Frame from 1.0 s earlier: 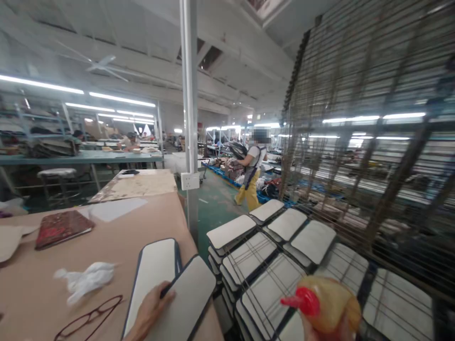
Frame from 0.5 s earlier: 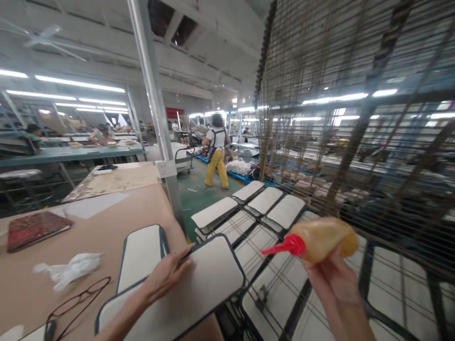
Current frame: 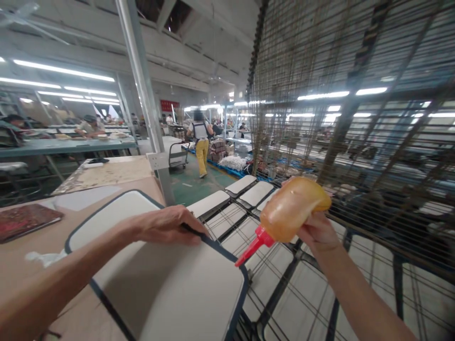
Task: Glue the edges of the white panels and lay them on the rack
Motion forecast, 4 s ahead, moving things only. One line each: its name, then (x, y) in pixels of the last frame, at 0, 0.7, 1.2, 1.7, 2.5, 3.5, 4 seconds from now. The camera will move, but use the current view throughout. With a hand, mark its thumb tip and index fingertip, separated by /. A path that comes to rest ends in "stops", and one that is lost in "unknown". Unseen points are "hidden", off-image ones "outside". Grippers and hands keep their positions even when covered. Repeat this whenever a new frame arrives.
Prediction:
glue squeeze bottle with red nozzle: (291, 210) (285, 211) (287, 212) (279, 216) (272, 227) (272, 222) (260, 217)
white panel with dark trim: (160, 279) (146, 282) (138, 281) (137, 278) (134, 275) (157, 265) (172, 261)
left hand: (203, 238)/(207, 230) (192, 244)/(200, 248) (181, 231)/(185, 237) unknown
right hand: (300, 213)/(296, 197) (294, 215)/(283, 190) (293, 217)/(295, 191) (285, 220)/(292, 200) (276, 231)/(275, 203) (275, 225)/(286, 208) (262, 219)/(272, 203)

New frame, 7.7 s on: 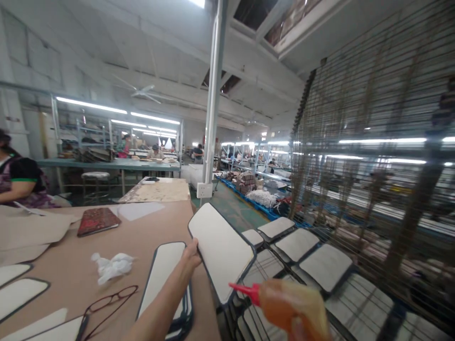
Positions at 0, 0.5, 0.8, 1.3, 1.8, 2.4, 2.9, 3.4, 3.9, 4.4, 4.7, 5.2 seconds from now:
glue squeeze bottle with red nozzle: hidden hidden hidden (248, 299) (286, 329) (322, 272) (324, 288) (326, 301) (330, 307) (338, 316) (342, 317) (334, 310)
white panel with dark trim: hidden (236, 253) (237, 258) (217, 264) (201, 279) (187, 304) (182, 307) (178, 302) (177, 300) (181, 310) (191, 307) (202, 305)

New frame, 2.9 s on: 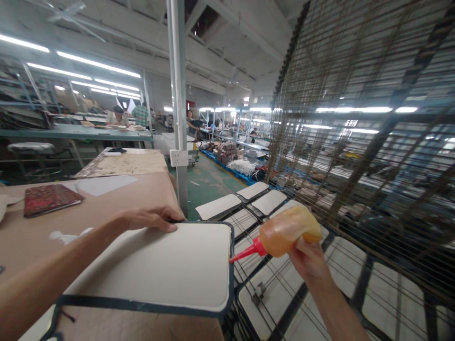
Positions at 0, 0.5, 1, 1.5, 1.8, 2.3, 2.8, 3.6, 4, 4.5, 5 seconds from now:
glue squeeze bottle with red nozzle: (287, 231) (286, 240) (289, 243) (294, 248) (297, 248) (292, 245) (285, 246) (280, 251) (274, 255) (257, 268) (268, 209)
white panel with dark trim: (156, 265) (152, 261) (152, 260) (160, 267) (169, 263) (180, 259) (185, 260) (193, 252) (197, 243) (195, 232) (202, 239)
left hand: (178, 230)/(188, 235) (173, 230)/(184, 236) (170, 230)/(179, 236) (174, 232)/(185, 230) (180, 232)/(193, 232) (188, 230)/(199, 231) (193, 224)/(200, 227) (203, 212)/(203, 220) (203, 208)/(201, 215) (201, 202)/(198, 208) (208, 211)/(214, 210)
right hand: (295, 236)/(294, 217) (294, 245)/(292, 218) (295, 248)/(298, 223) (300, 254)/(307, 241) (301, 251)/(310, 240) (297, 249)/(304, 238) (288, 251)/(297, 236) (284, 254)/(291, 240) (278, 259)/(285, 243) (264, 275)/(267, 253) (269, 209)/(282, 202)

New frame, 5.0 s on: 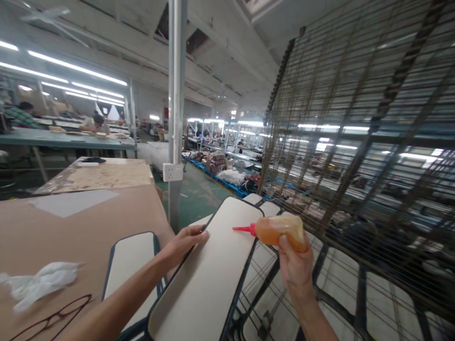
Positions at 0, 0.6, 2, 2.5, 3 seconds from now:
glue squeeze bottle with red nozzle: (279, 231) (289, 255) (377, 326) (413, 325) (380, 309)
white panel with dark trim: (208, 272) (218, 269) (308, 307) (315, 311) (292, 277)
left hand: (213, 237)/(217, 234) (222, 240)/(229, 227) (308, 274)/(305, 254) (316, 279)/(310, 258) (289, 252)/(288, 242)
right hand: (281, 232)/(291, 222) (292, 262)/(302, 246) (390, 335)/(388, 301) outside/(426, 311) (390, 318)/(391, 304)

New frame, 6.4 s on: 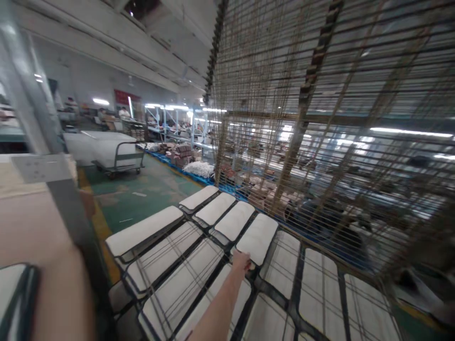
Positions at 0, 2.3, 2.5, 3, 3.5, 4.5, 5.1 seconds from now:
glue squeeze bottle with red nozzle: hidden (134, 259) (140, 257) (111, 260) (158, 255) (31, 267) (58, 263)
white panel with dark trim: (11, 298) outside outside outside outside outside outside

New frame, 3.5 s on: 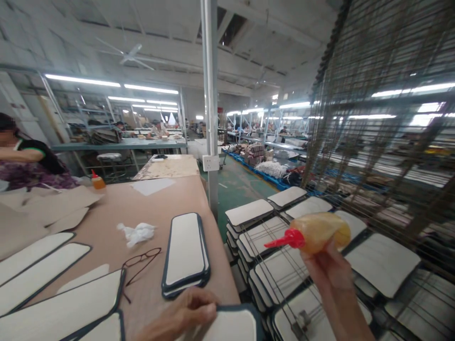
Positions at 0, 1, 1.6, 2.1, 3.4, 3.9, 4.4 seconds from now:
glue squeeze bottle with red nozzle: (318, 233) (284, 213) (286, 215) (277, 218) (265, 230) hidden hidden
white panel with dark trim: (175, 307) (165, 292) (155, 289) (146, 296) (117, 301) (119, 291) (119, 294)
right hand: (330, 233)/(319, 222) (286, 216)/(286, 196) (291, 217)/(294, 202) (281, 222)/(285, 207) (268, 233)/(263, 213) unknown

